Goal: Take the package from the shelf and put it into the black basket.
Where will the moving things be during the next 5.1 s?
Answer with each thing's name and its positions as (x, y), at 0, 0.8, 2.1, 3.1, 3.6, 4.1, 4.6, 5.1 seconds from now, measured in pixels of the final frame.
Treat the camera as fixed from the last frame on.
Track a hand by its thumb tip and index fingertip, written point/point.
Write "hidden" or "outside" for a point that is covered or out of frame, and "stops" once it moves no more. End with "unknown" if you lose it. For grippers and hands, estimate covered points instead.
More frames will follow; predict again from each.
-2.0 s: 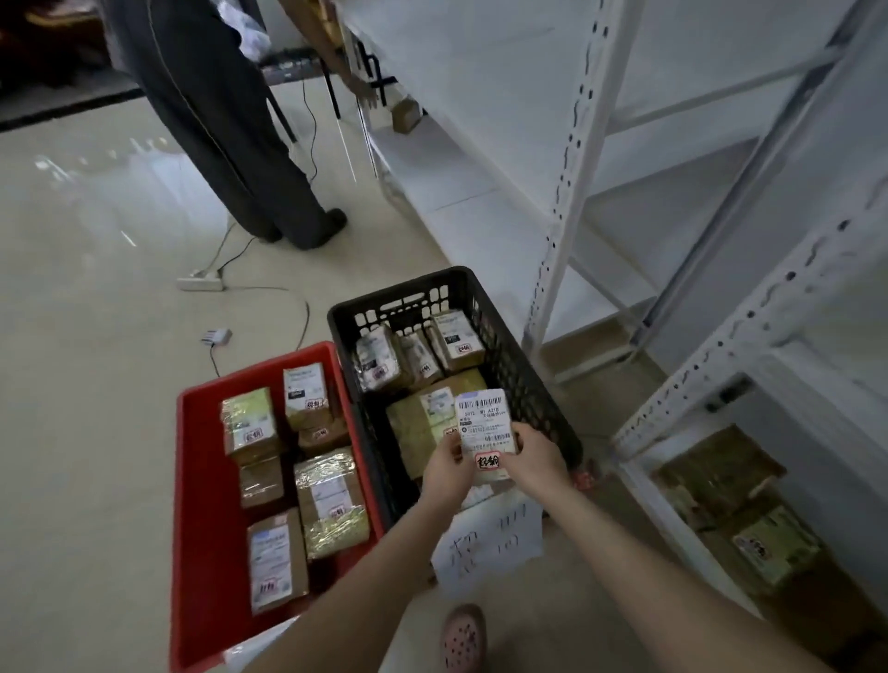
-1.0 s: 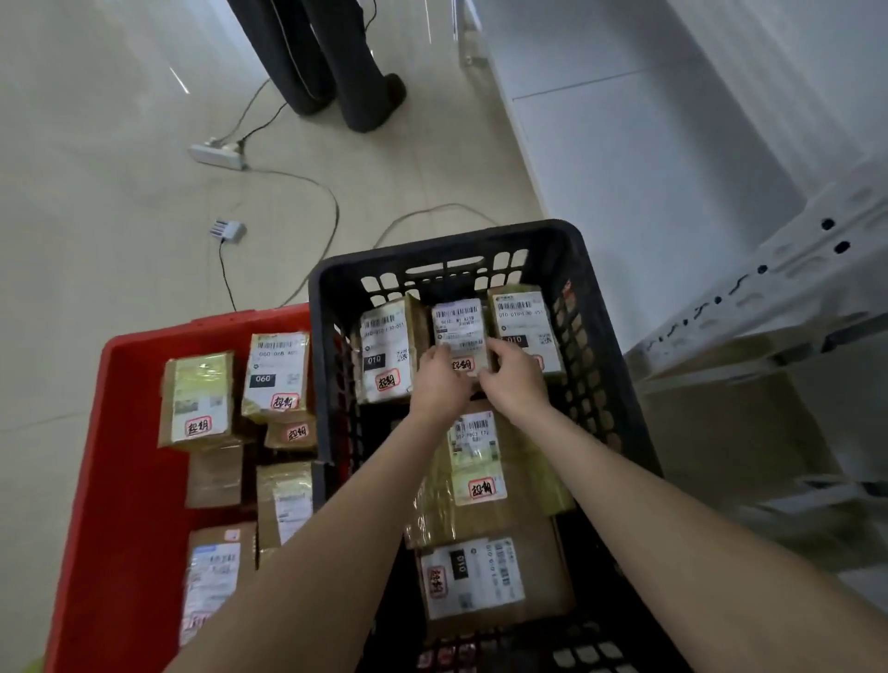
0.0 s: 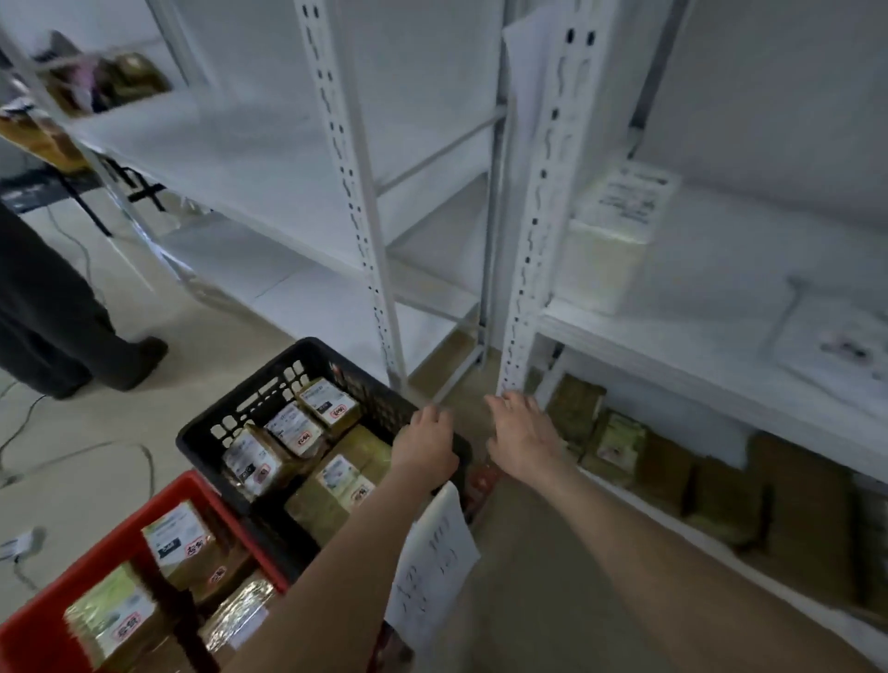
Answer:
white padded mailer with red sticker: (839, 347) (839, 347) (872, 410) (487, 456) (364, 458) (365, 451) (365, 428) (414, 450)
left hand: (446, 447)/(445, 408) outside/(873, 382) (829, 403)/(802, 375) (450, 484)/(444, 471) (350, 487)/(347, 483) (378, 484)/(374, 474) (394, 456)/(373, 424) (521, 411)/(510, 381)
right hand: (491, 430)/(488, 388) outside outside (515, 454)/(513, 430) (390, 458)/(382, 436) (394, 472)/(381, 445) (414, 443)/(406, 410) (536, 411)/(522, 372)

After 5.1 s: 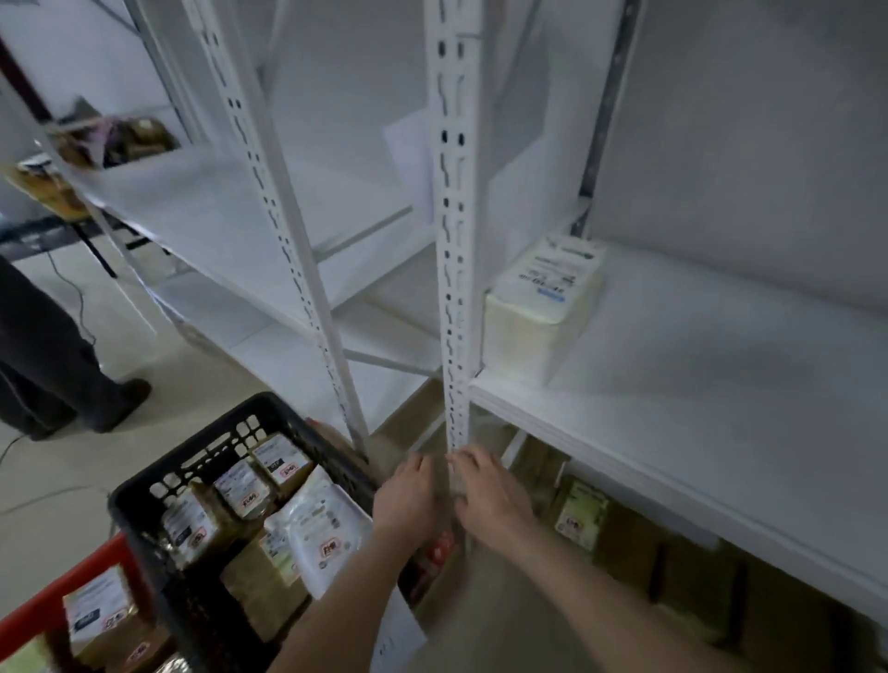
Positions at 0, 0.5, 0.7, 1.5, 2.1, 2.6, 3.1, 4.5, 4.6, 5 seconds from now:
white foam box: (544, 308) (552, 302) (548, 306) (697, 350) (684, 356) (684, 356) hidden hidden hidden hidden
left hand: (444, 489)/(437, 454) (562, 295)/(563, 258) (542, 277)/(522, 261) (713, 340)/(703, 309) outside outside unknown
right hand: (456, 490)/(445, 447) (589, 345)/(611, 329) (583, 317)/(598, 318) (760, 369)/(764, 349) outside outside unknown

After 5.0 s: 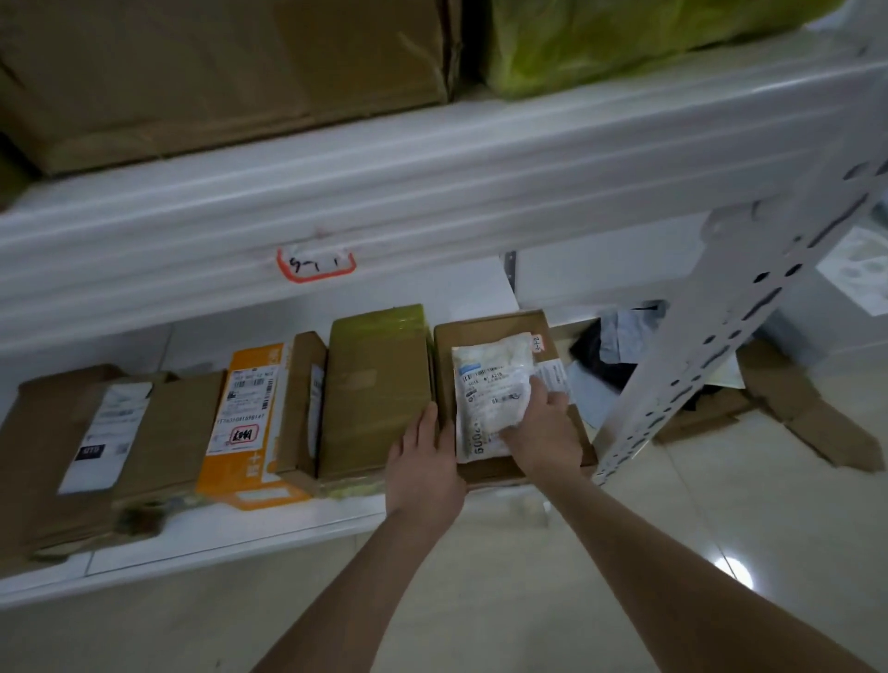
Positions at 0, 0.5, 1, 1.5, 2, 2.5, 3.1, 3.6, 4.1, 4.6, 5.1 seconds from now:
small white pouch with blue mark: (494, 395) (433, 425) (473, 410) (509, 390) (519, 391) stops
long brown box with yellow tape: (375, 398) (375, 398) (375, 398) (375, 398) (380, 393) (371, 402) (373, 460) (342, 525) (358, 510) (371, 457) (358, 458)
left hand: (458, 462)/(450, 407) (461, 467)/(420, 422) (458, 461)/(445, 443) (392, 458)/(368, 415) (366, 455)/(333, 427) (331, 427)/(304, 411) (261, 551)/(277, 453) (219, 501)/(254, 506) (249, 537)/(275, 480) (278, 571)/(319, 572) (138, 514)/(211, 511)
right hand: (503, 425)/(531, 379) (495, 463)/(520, 468) (520, 468)/(518, 458) (487, 426)/(496, 390) (401, 438)/(423, 421) (420, 433)/(419, 409) (451, 502)/(423, 468) (456, 562)/(427, 500) (424, 517)/(420, 505) (380, 490)/(402, 477) (468, 450)/(507, 414)

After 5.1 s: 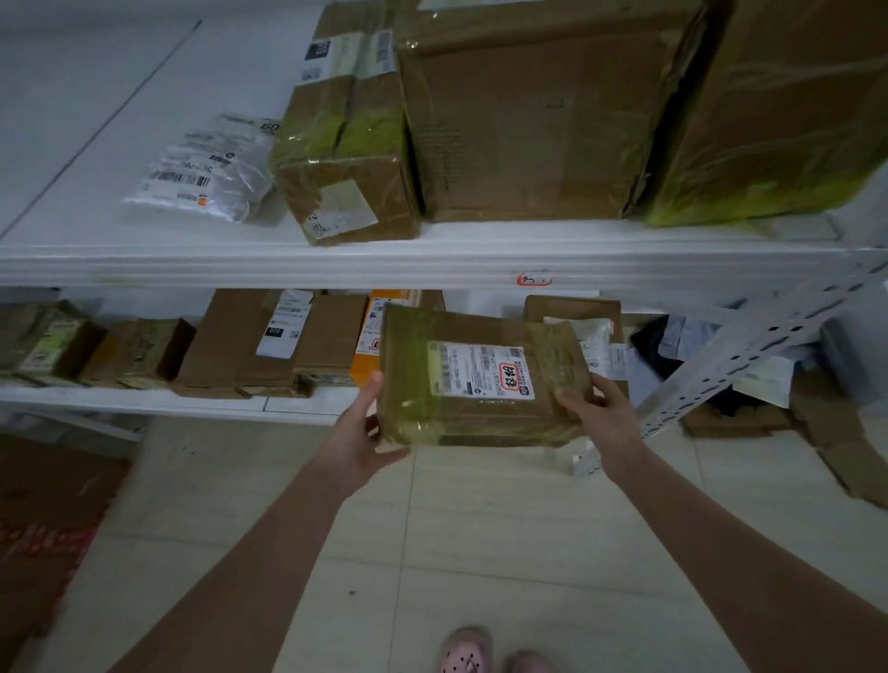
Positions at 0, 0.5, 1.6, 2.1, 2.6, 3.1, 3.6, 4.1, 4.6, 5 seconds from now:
long brown box with yellow tape: (483, 377) (450, 380) (370, 451) (33, 516) outside outside outside outside outside outside
left hand: (383, 375)/(401, 385) (479, 387)/(396, 361) (320, 496)/(302, 446) outside outside outside outside outside outside outside
right hand: (555, 389)/(581, 374) (489, 416)/(502, 406) (396, 490)/(422, 422) (12, 542)/(58, 471) outside outside outside outside outside outside

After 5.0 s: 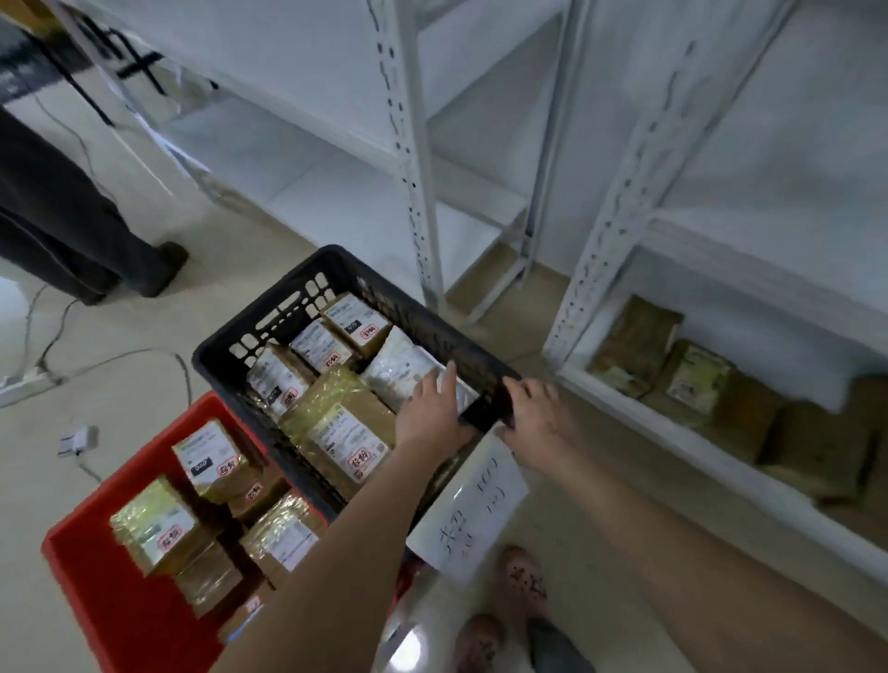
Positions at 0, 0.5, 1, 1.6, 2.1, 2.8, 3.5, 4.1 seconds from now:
left hand: (469, 426)/(447, 358) (711, 564)/(724, 469) outside outside outside outside outside outside
right hand: (493, 423)/(507, 372) (766, 577)/(824, 528) outside outside outside outside outside outside

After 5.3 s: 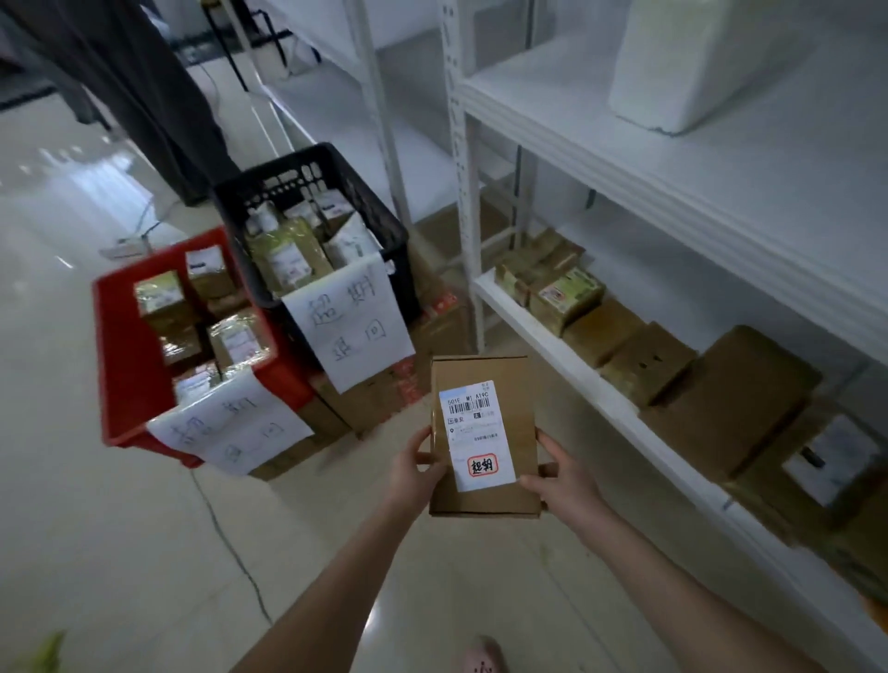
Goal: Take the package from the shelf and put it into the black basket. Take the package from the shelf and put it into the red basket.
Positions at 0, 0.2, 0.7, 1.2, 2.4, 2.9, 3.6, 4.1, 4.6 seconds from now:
flat brown cardboard box: (483, 436) (416, 382) (337, 228) (340, 219) (353, 241) (353, 241) hidden hidden hidden
left hand: (444, 462)/(433, 423) (382, 409)/(366, 379) (306, 256)/(291, 237) (311, 245)/(312, 235) (399, 237)/(406, 200) (581, 415)/(614, 358) outside outside outside
right hand: (517, 478)/(530, 424) (454, 416)/(460, 365) (368, 244)/(371, 217) (357, 222)/(361, 202) (415, 230)/(433, 209) (612, 421)/(660, 404) outside outside outside

